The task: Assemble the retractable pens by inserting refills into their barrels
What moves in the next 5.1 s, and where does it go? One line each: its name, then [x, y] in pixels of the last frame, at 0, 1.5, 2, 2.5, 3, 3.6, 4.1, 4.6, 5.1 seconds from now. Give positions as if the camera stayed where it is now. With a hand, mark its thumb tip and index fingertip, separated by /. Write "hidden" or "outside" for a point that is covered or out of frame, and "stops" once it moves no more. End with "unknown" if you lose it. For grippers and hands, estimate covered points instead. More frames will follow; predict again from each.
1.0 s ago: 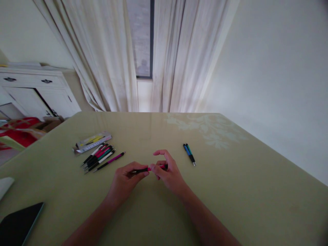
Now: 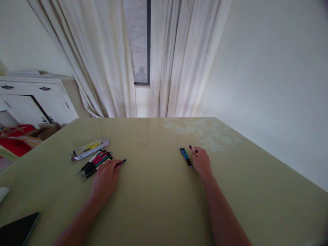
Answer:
purple pen barrel: [120, 163] [154, 170] [152, 170] [154, 170] [167, 162] hidden hidden [164, 160] [164, 160]
black pen grip section: hidden [138, 175] [138, 177] [139, 175] [136, 176] [129, 176] [130, 176] [129, 172] [129, 172]
thin pen refill: hidden hidden hidden [144, 174] [143, 173] [152, 165] [148, 171] [152, 165] [152, 165]
left hand: [118, 165]/[121, 162] [141, 173]/[141, 178] [143, 174]/[142, 178] [142, 175]/[144, 176] [141, 174]/[144, 175] [137, 170]/[138, 173] [139, 171]/[140, 173] [135, 170]/[135, 167] [135, 170]/[134, 174]
right hand: [194, 149]/[192, 149] [151, 171]/[150, 172] [151, 172]/[150, 171] [153, 173]/[153, 171] [166, 163]/[166, 161] [161, 165]/[160, 167] [156, 169]/[156, 171] stops

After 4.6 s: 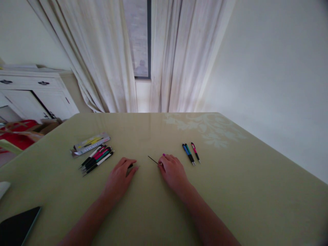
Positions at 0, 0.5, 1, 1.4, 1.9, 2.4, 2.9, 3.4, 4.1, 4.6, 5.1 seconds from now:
purple pen barrel: [165, 156] [165, 156] [165, 156] [165, 156] [170, 158] [170, 153] [173, 156] stops
black pen grip section: [130, 167] [130, 168] [136, 176] hidden hidden hidden [142, 180] [145, 175] [164, 159] [164, 163] [164, 163]
thin pen refill: [154, 161] [154, 161] [146, 163] stops
left hand: [137, 165]/[137, 163] [136, 166]/[135, 169] [144, 170]/[143, 174] [148, 179]/[157, 172] [146, 178]/[154, 171] [146, 178]/[154, 171] [146, 174]/[151, 169] [139, 177]/[147, 156] [143, 174]/[147, 160] [141, 172]/[146, 164] [141, 171]/[145, 166]
right hand: [161, 164]/[159, 165] [160, 165]/[159, 166] [145, 173]/[145, 172] [158, 165]/[158, 165] [171, 158]/[170, 159] [170, 154]/[169, 149] [174, 156]/[171, 154] [145, 178]/[143, 177] [164, 160]/[163, 159] [171, 155]/[169, 154] [172, 154]/[169, 153]

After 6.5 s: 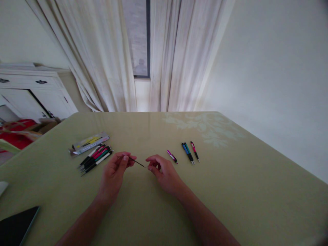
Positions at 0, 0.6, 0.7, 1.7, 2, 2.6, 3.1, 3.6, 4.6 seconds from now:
purple pen barrel: [172, 156] [172, 156] [172, 156] [172, 156] [172, 156] [172, 156] [172, 156] [172, 156] [159, 160]
black pen grip section: hidden hidden hidden hidden hidden [164, 160] [155, 164] [153, 166] [128, 168]
left hand: [129, 156]/[129, 155] [129, 156]/[129, 156] [129, 155]/[129, 155] [130, 156]/[130, 156] [129, 156]/[129, 155] [134, 157]/[134, 157] [129, 155]/[128, 155] [130, 156]/[130, 155] [140, 162]/[142, 160]
right hand: [149, 167]/[145, 162] [151, 165]/[147, 161] [151, 165]/[148, 160] [151, 164]/[148, 160] [151, 165]/[148, 160] [158, 157]/[156, 155] [154, 165]/[152, 162] [152, 167]/[148, 164] [157, 160]/[155, 159]

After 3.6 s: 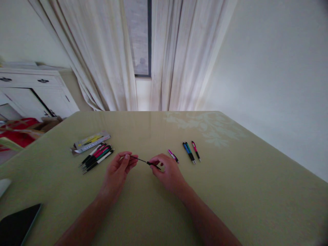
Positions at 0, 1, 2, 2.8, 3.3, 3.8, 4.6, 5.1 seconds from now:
purple pen barrel: [173, 156] [160, 159] [153, 166] [156, 163] [157, 161] [159, 160] [160, 159] [162, 154]
black pen grip section: [153, 165] [128, 167] [134, 167] [140, 163] [144, 163] [144, 161] [145, 160] [148, 162]
left hand: [131, 155]/[131, 154] [141, 161]/[143, 159] [144, 166]/[141, 160] [141, 164]/[140, 161] [140, 162]/[139, 161] [140, 161]/[139, 161] [141, 161]/[140, 161] [145, 166]/[143, 162]
right hand: [153, 166]/[149, 163] [157, 159]/[156, 158] [150, 168]/[148, 166] [150, 164]/[149, 163] [152, 160]/[151, 161] [153, 159]/[153, 160] [154, 158]/[153, 159] [157, 154]/[160, 150]

